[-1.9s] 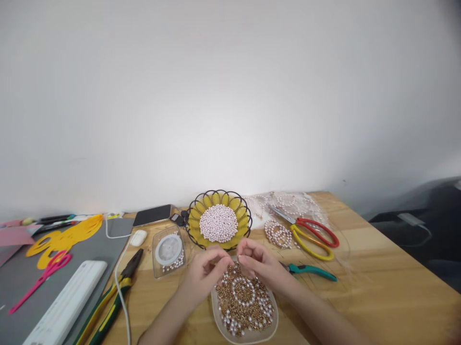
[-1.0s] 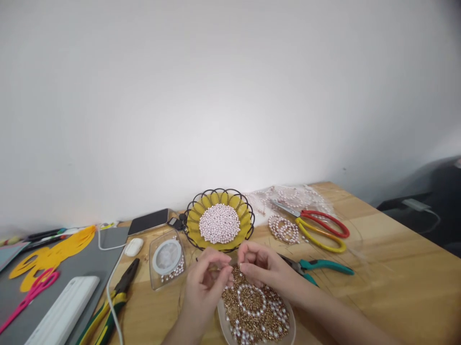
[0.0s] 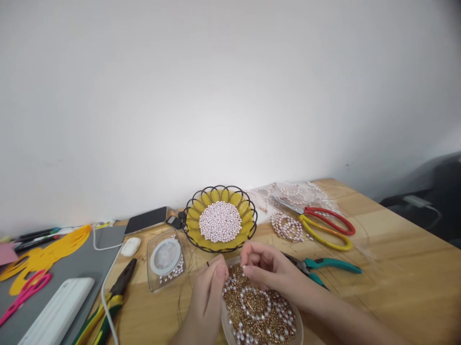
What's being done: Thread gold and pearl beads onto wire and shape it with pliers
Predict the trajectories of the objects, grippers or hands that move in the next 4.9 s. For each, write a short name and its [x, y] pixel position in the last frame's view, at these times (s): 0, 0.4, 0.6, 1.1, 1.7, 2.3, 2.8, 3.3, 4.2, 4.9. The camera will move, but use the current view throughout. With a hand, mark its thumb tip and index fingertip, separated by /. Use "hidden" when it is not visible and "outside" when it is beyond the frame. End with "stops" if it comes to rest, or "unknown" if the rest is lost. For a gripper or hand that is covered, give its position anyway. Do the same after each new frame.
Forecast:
left hand: [221, 262]/[224, 292] [233, 268]/[231, 295] [228, 265]/[229, 295] [235, 271]/[242, 292] [238, 273]/[246, 292] [239, 274]/[246, 292] [257, 305]/[251, 311] [262, 302]/[247, 294] [248, 282]/[245, 281] [249, 292]/[247, 288]
right hand: [241, 270]/[244, 270] [241, 271]/[245, 269] [240, 276]/[245, 271] [241, 277]/[245, 272] [243, 279]/[246, 273] [243, 278]/[245, 273] [249, 304]/[252, 289] [251, 307]/[254, 295] [240, 281]/[250, 286] [246, 291]/[254, 294]

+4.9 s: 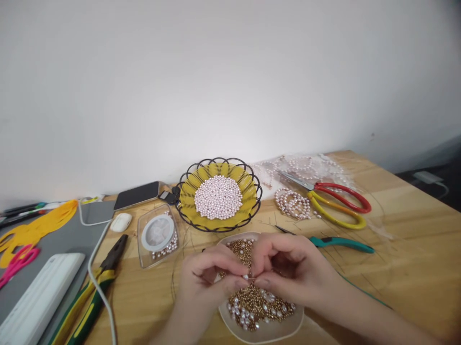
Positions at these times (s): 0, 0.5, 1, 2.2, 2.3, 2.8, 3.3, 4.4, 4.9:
wire strung with gold and pearl beads: [254, 291] [258, 289] [260, 288] [255, 289] [255, 289] [251, 281] [252, 279] [244, 260] [243, 262]
left hand: [250, 283]/[248, 277] [254, 279]/[252, 274] [248, 269]/[249, 275] [243, 272]/[243, 281] [242, 268]/[244, 276] [234, 252]/[239, 260] [232, 251]/[238, 259] [235, 263]/[237, 276] [233, 262]/[237, 278]
right hand: [247, 282]/[256, 283] [245, 274]/[259, 277] [245, 269]/[252, 271] [253, 263]/[247, 268] [253, 266]/[248, 265] [248, 246]/[250, 249] [249, 242]/[250, 244] [245, 250]/[242, 261] [244, 255]/[240, 263]

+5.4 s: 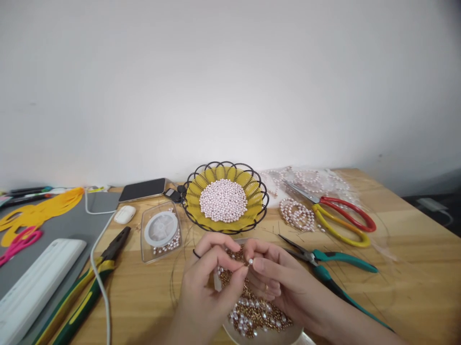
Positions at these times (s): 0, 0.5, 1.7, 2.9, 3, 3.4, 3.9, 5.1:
wire strung with gold and pearl beads: [250, 265] [248, 269] [249, 291] [266, 289] [270, 293] [269, 305] [266, 299] [270, 300]
left hand: [236, 263]/[239, 278] [236, 264]/[240, 278] [245, 261]/[251, 262] [266, 288]/[271, 291] [270, 294]/[274, 300] [272, 302]/[272, 302] [269, 293]/[273, 293] [270, 290]/[271, 289]
right hand: [252, 259]/[250, 263] [250, 266]/[250, 270] [246, 257]/[250, 267] [265, 240]/[261, 249] [260, 244]/[257, 253] [267, 278]/[261, 275] [275, 288]/[284, 288] [287, 267]/[286, 275]

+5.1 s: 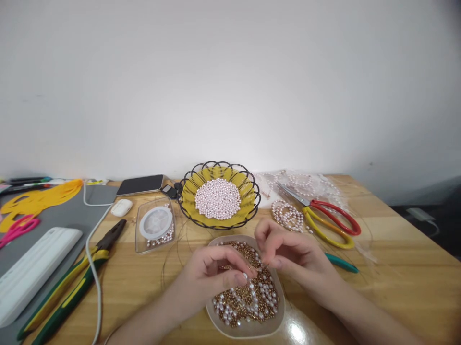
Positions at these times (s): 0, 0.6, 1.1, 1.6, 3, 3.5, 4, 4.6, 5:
wire strung with gold and pearl beads: [251, 287] [245, 274] [247, 280] [247, 281] [254, 295] [243, 271] [245, 272] [249, 280] [254, 281]
left hand: [252, 279]/[254, 279] [248, 267]/[249, 272] [255, 275]/[254, 279] [254, 277]/[252, 278] [268, 299]/[259, 297] [246, 263]/[246, 274] [249, 269]/[247, 270] [256, 282]/[246, 283] [258, 294]/[248, 271]
right hand: [268, 258]/[267, 265] [255, 263]/[256, 268] [254, 262]/[255, 268] [254, 264]/[256, 271] [247, 276]/[252, 285] [255, 261]/[255, 265] [249, 267]/[253, 276] [251, 269]/[257, 285] [255, 265]/[257, 283]

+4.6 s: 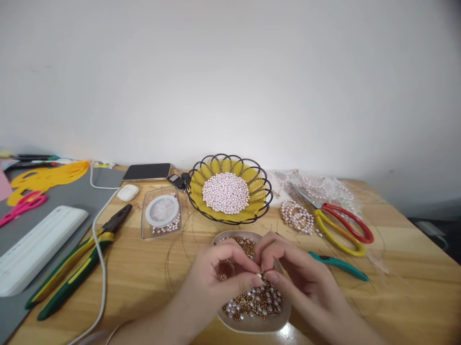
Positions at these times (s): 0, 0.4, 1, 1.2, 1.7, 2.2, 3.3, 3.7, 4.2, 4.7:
wire strung with gold and pearl beads: [260, 277] [265, 279] [258, 287] [257, 288] [256, 290] [251, 282] stops
teal-handled needle-nose pliers: [322, 260] [322, 260] [322, 260] [322, 260] [322, 260] [356, 258] [296, 272] [297, 272] [296, 271] [297, 275]
left hand: [267, 280]/[256, 279] [268, 292]/[258, 267] [272, 301]/[255, 309] [268, 298]/[252, 302] [270, 301]/[260, 298] [271, 292]/[252, 300] [270, 281]/[243, 303] [268, 283]/[243, 303] [269, 281]/[246, 303] [270, 283]/[251, 300]
right hand: [264, 267]/[270, 283] [268, 263]/[270, 281] [259, 272]/[266, 289] [255, 274]/[262, 291] [333, 300]/[310, 254] [343, 274]/[336, 242] [308, 295]/[286, 264] [308, 296]/[287, 265] [307, 298]/[289, 265] [302, 304]/[287, 266]

